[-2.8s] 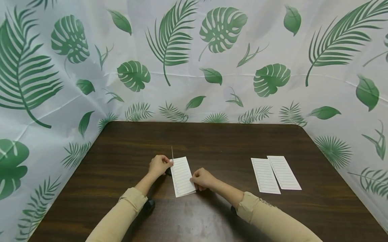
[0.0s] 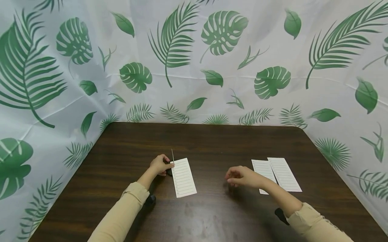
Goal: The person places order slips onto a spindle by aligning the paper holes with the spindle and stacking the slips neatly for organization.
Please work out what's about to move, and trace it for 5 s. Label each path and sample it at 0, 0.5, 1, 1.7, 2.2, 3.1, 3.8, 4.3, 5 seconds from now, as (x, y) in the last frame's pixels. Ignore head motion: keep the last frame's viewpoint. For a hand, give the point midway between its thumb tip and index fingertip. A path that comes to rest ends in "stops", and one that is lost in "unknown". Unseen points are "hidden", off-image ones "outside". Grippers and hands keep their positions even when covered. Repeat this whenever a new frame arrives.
white lined order slip: (264, 171) (264, 171) (264, 171) (266, 177) (265, 179) (261, 179) (254, 169) (248, 166) (238, 161)
right hand: (233, 180) (253, 175) (268, 173) (274, 181) (271, 181) (262, 169) (264, 168) (262, 170) (252, 166)

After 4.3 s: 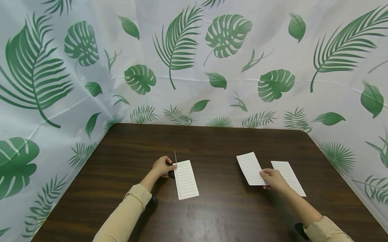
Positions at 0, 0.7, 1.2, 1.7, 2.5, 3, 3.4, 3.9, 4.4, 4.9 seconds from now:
white lined order slip: (252, 169) (242, 164) (236, 161) (226, 158) (204, 156) (193, 155) (187, 156) (185, 158) stops
left hand: (180, 165) (180, 165) (180, 162) (178, 161) (176, 149) (179, 142) (179, 142) (182, 147) stops
right hand: (266, 173) (255, 168) (249, 165) (240, 162) (218, 159) (208, 158) (201, 159) (199, 161) (200, 163) (199, 165)

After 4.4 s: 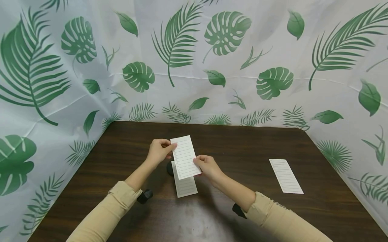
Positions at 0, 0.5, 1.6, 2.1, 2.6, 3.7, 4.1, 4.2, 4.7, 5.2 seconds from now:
white lined order slip: (186, 157) (185, 158) (184, 161) (185, 164) (184, 171) (184, 177) stops
left hand: (182, 145) (181, 145) (181, 146) (181, 151) (181, 158) (181, 163) stops
right hand: (199, 161) (198, 163) (198, 166) (199, 169) (199, 175) (201, 181) (200, 181) (200, 181) (201, 179) (206, 178)

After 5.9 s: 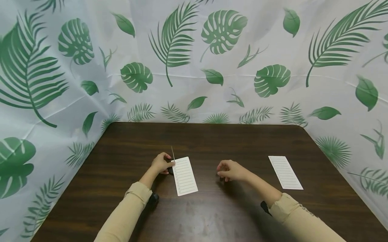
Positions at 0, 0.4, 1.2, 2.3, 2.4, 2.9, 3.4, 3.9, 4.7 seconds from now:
white lined order slip: (286, 173) (286, 173) (286, 173) (285, 173) (284, 173) (285, 174) (285, 171) (285, 168) (270, 158)
right hand: (224, 171) (243, 165) (278, 160) (294, 174) stops

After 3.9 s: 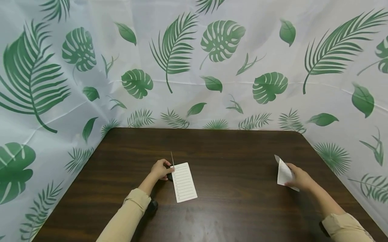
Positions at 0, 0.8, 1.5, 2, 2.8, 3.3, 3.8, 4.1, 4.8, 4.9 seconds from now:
white lined order slip: (284, 173) (269, 163) (248, 160) (220, 160) (193, 160) (184, 159) stops
left hand: (179, 167) (179, 167) (179, 167) (178, 166) (176, 157) (175, 147) (179, 149) stops
right hand: (291, 173) (285, 166) (264, 171) (236, 171) (209, 171) (200, 170) stops

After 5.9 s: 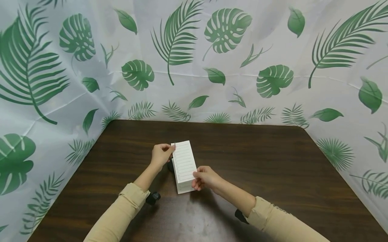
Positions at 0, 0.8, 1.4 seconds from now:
white lined order slip: (184, 161) (185, 171) (185, 173)
left hand: (182, 148) (181, 156) (181, 160)
right hand: (200, 175) (202, 184) (203, 188)

